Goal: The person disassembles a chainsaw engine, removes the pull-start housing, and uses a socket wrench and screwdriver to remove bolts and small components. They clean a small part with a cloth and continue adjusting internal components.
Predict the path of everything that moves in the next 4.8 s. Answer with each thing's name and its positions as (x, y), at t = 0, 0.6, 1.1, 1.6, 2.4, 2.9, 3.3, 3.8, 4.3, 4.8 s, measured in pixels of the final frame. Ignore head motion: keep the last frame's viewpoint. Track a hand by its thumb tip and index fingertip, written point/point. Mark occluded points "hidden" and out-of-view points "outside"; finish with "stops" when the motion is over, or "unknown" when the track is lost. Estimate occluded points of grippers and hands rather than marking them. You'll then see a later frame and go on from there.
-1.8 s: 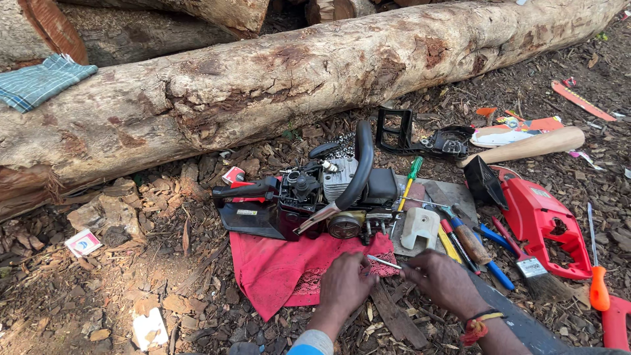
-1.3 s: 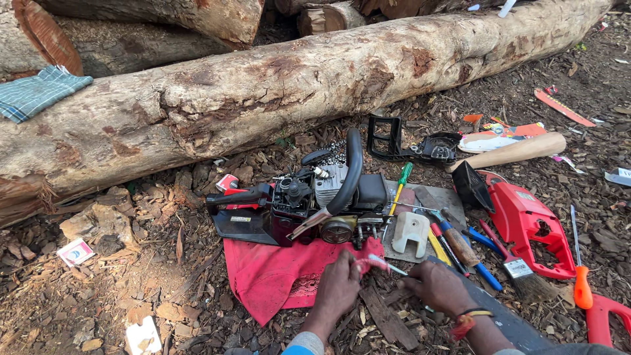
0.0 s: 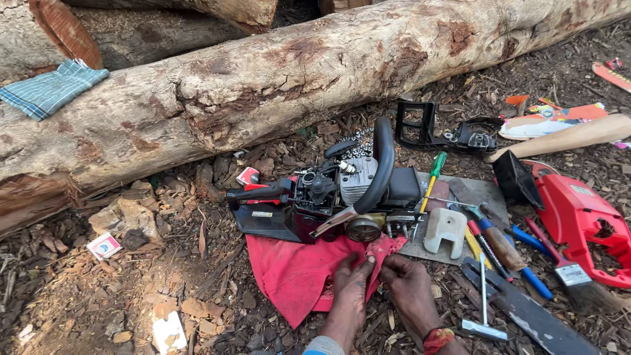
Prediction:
left hand: (373, 256)/(366, 249) (373, 242)/(372, 251) (375, 245)/(372, 251) (380, 253)/(374, 253) (370, 252)/(373, 246) (383, 256)/(382, 251) (375, 242)/(375, 248) (379, 243)/(381, 250) (384, 253)/(386, 250) (384, 246)/(388, 243)
right hand: (380, 271)/(379, 269) (399, 254)/(394, 259) (390, 266)/(385, 257) (405, 276)/(405, 269) (381, 263)/(379, 256) (384, 257)/(382, 255) (393, 255)/(387, 258) (385, 256)/(382, 253) (389, 261)/(383, 262) (406, 260)/(400, 260)

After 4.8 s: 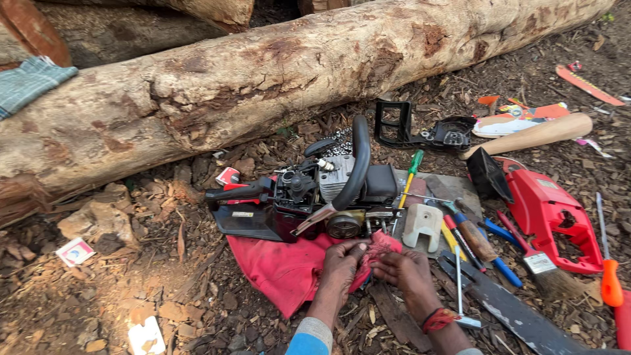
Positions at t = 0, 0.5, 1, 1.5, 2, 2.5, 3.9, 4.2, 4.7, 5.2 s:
red cloth: (286, 267) (285, 268) (289, 267) (289, 267) (289, 267) (289, 267) (289, 267) (298, 268) (306, 262) (305, 266)
small black engine part: hidden hidden (364, 252) (368, 255) (377, 260) (380, 263) (391, 265) hidden hidden hidden
left hand: (365, 243)/(368, 240) (365, 243)/(362, 251) (362, 248)/(363, 246) (366, 248)/(363, 246) (369, 254)/(366, 246) (378, 260)/(375, 248) (388, 267)/(387, 258) (361, 240)/(364, 233) (347, 280)/(342, 271) (368, 280)/(364, 275)
right hand: (387, 255)/(381, 256) (386, 252)/(385, 263) (398, 252)/(407, 240) (373, 258)/(369, 250) (390, 253)/(384, 252) (382, 273)/(379, 261) (393, 266)/(391, 271) (404, 263)/(405, 266) (413, 246)/(414, 248) (434, 253)/(441, 250)

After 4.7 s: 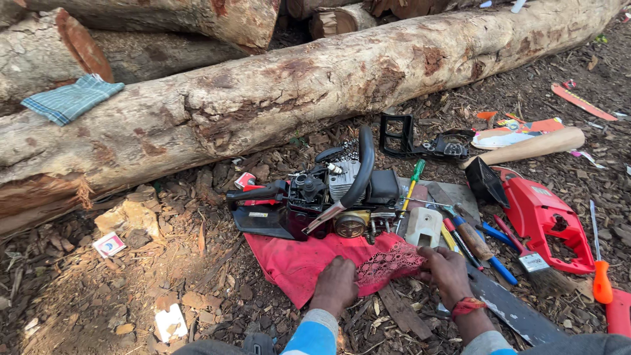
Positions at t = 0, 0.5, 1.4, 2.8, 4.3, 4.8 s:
metal T-handle socket wrench: (444, 309) (444, 309) (484, 277) (469, 287) hidden hidden
left hand: (353, 282)/(349, 273) (373, 280)/(370, 276) (365, 312)/(359, 299) (363, 222)/(361, 217) (405, 252)/(412, 248) (406, 252)/(414, 249)
right hand: (417, 250)/(417, 253) (436, 257)/(444, 254) (472, 260)/(480, 270) outside/(368, 349) (425, 257)/(431, 250) (423, 258)/(429, 250)

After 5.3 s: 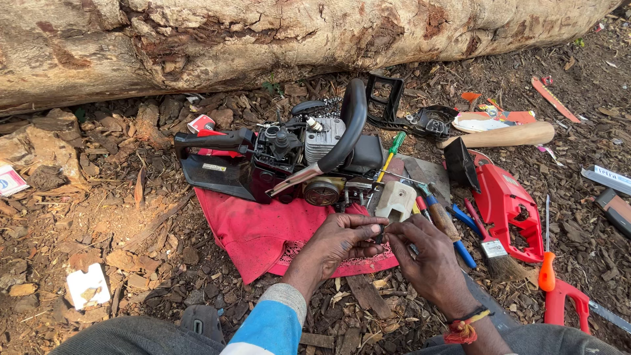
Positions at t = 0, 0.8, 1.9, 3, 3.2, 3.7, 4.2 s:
left hand: (377, 228)/(385, 223) (375, 224)/(383, 223) (376, 231)/(383, 227) (376, 231)/(384, 227) (377, 231)/(383, 228) (378, 237)/(384, 235) (378, 236)/(381, 236)
right hand: (391, 241)/(390, 230) (393, 237)/(395, 229) (389, 244)/(389, 236) (386, 244)/(388, 237) (386, 243)/(390, 236) (389, 249)/(390, 244) (387, 248)/(389, 243)

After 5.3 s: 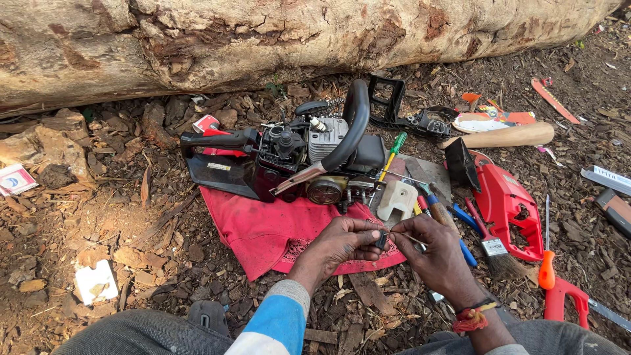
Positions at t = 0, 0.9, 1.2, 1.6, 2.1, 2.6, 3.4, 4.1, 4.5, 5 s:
right hand: (395, 240)/(398, 231) (395, 240)/(397, 235) (391, 244)/(395, 240) (393, 245)/(394, 243) (393, 251)/(393, 248) (393, 251)/(398, 246) (399, 242)/(400, 239) (394, 242)/(399, 235) (393, 241)/(399, 235) (400, 240)/(404, 232)

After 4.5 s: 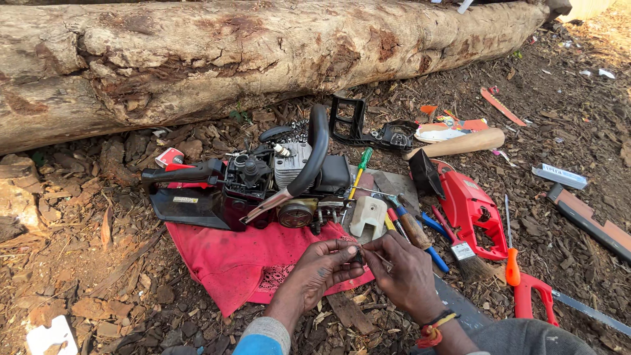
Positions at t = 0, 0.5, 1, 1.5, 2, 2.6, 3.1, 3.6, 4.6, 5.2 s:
thin stick: (382, 257) (388, 258) (384, 259) (386, 259) (386, 259) (383, 258) (385, 262) (393, 257) (386, 253) (395, 248)
right hand: (366, 256)/(372, 250) (373, 255)/(376, 247) (370, 254)/(374, 248) (370, 254)/(375, 248) (369, 254)/(374, 248) (370, 260)/(372, 253) (366, 267)/(370, 262) (371, 265)/(372, 262) (370, 254)/(373, 248) (376, 247)/(377, 245)

